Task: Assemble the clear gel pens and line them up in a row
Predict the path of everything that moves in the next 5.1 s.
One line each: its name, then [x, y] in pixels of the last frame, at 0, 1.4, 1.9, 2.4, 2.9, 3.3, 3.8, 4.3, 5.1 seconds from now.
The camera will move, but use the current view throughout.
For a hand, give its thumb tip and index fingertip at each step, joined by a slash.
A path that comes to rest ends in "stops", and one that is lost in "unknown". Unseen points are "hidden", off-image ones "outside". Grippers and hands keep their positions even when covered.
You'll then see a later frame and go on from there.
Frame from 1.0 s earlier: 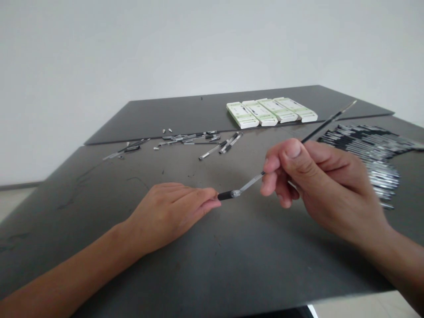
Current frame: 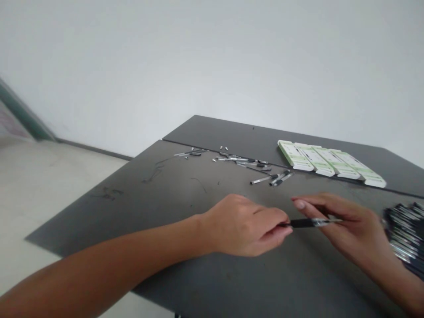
clear pen barrel with black grip: [293, 223] [293, 213] [278, 224] [280, 234] [282, 238] [285, 242] [293, 245] [291, 231] [297, 234]
black ink refill: [323, 222] [329, 201] [303, 212] [307, 226] hidden hidden hidden hidden hidden
silver cone pen tip: hidden [245, 181] [325, 213] [332, 222] [329, 228] [328, 234] [314, 229] [303, 213] hidden
left hand: [290, 230]/[282, 226] [284, 225]/[283, 226] [275, 231]/[273, 241] [278, 239]/[275, 249] [279, 246]/[278, 252] [280, 249]/[276, 253] [295, 253]/[290, 268] [299, 242]/[290, 259] [306, 240]/[295, 257]
right hand: [296, 206]/[292, 200] [244, 168]/[244, 171] [317, 220]/[313, 209] [332, 227]/[324, 216] [329, 235]/[322, 215] [324, 239]/[312, 215] [342, 255]/[320, 212] [335, 216]/[299, 196] unknown

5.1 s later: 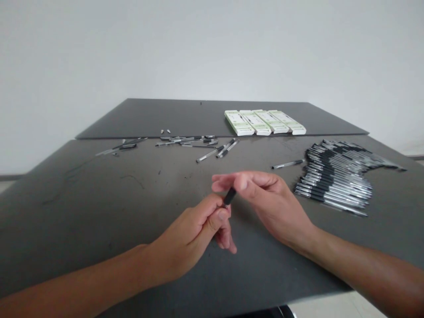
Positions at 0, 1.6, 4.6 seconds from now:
clear pen barrel with black grip: [226, 201] [230, 203] [245, 201]
left hand: [230, 205]/[228, 223] [230, 221]/[224, 227] [240, 234]/[240, 206]

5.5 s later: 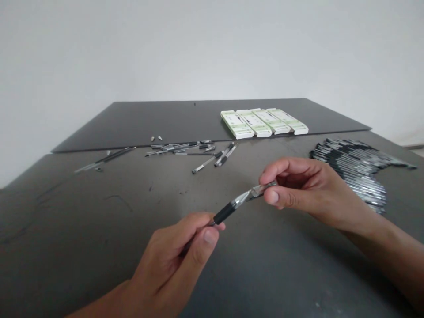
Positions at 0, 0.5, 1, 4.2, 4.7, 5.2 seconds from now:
clear pen barrel with black grip: [216, 220] [219, 225] [227, 227] hidden [408, 158] hidden
clear pen cap with black clip: [262, 188] [267, 193] [254, 212] hidden hidden hidden
left hand: [212, 227]/[223, 231] [216, 233]/[228, 235] [222, 237]/[227, 248] unknown
right hand: [259, 202]/[259, 185] [264, 204]/[261, 187] [259, 226]/[250, 206] unknown

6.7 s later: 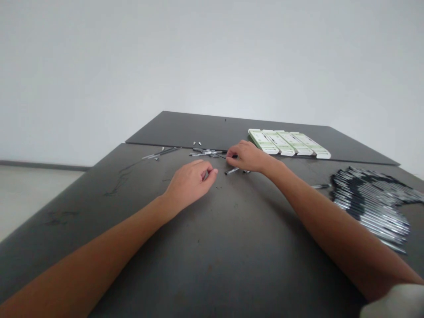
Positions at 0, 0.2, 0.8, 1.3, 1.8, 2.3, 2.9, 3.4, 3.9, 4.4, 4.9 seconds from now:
clear pen barrel with black grip: [253, 165] [253, 165] [253, 165] [253, 165] [253, 165] [255, 164] [256, 163] [256, 165] [244, 184] [239, 192] [247, 204]
black ink refill: hidden hidden [221, 163] [217, 159] [214, 158] [215, 159] [216, 161] [217, 162] [228, 160] [236, 171] [266, 175]
left hand: [214, 172]/[209, 179] [214, 171]/[208, 179] [217, 164]/[217, 161] [215, 168]/[215, 170] [211, 165]/[210, 169] [211, 166]/[210, 169] [213, 167]/[210, 170] [213, 169]/[211, 171] [228, 169]/[229, 179] [243, 180]/[233, 199] [252, 188]/[252, 207]
right hand: [225, 162]/[228, 159] [228, 156]/[228, 157] [225, 167]/[222, 169] [221, 162]/[216, 155] [263, 169]/[257, 165] [262, 169]/[256, 165] [262, 170]/[256, 163] [262, 170]/[258, 167] [246, 185]/[243, 188] [254, 186]/[237, 168] [265, 176]/[256, 184]

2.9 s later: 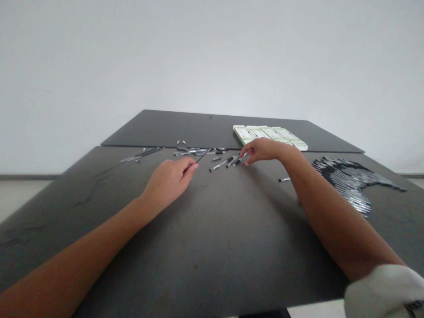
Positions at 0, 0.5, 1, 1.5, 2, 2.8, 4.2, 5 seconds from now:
clear pen barrel with black grip: [241, 159] [241, 161] [224, 181] [219, 189] [227, 200] [230, 203] [237, 206] [226, 197]
black ink refill: [200, 159] [200, 160] [208, 158] [215, 168] [244, 170] [291, 160] [249, 195] [244, 185]
left hand: [196, 166]/[195, 168] [197, 167]/[196, 170] [209, 166]/[212, 176] [222, 177]/[214, 196] [231, 184]/[234, 202] [233, 199]/[220, 229] [238, 206]/[224, 231] [231, 196]/[219, 221]
right hand: [246, 165]/[241, 158] [247, 165]/[243, 163] [226, 181]/[225, 184] [232, 182]/[217, 165] [242, 171]/[235, 179] [292, 150]/[284, 158] [253, 158]/[252, 156] [216, 155]/[220, 153]

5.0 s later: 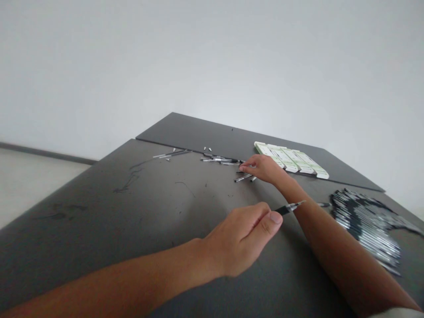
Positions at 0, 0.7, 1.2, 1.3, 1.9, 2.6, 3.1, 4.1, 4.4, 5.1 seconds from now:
clear pen barrel with black grip: [278, 213] [278, 211] [276, 209] [278, 209] [278, 212] [265, 212] [264, 212] [264, 212] [265, 212] [271, 216]
black ink refill: [297, 205] [294, 204] [295, 205] [295, 205] [296, 206] [277, 203] [275, 202] hidden hidden hidden
silver cone pen tip: [168, 159] [168, 159] [168, 161] [168, 160] hidden hidden [285, 190] [284, 197] [281, 201] [279, 200]
left hand: [283, 213]/[262, 235] [282, 216]/[260, 234] [282, 218]/[259, 233] [283, 217]/[261, 233] [282, 218]/[262, 236] [266, 212]/[251, 237] [265, 213]/[251, 238] [267, 213]/[253, 240] [268, 212]/[255, 239] [280, 220]/[270, 246]
right hand: [240, 167]/[243, 166] [190, 159]/[189, 158] [169, 162]/[173, 156] [169, 163]/[172, 157] [215, 157]/[216, 173] [283, 189]/[273, 190] [286, 188]/[278, 188] [287, 192]/[272, 191] [281, 198]/[272, 200] [301, 195]/[268, 192]

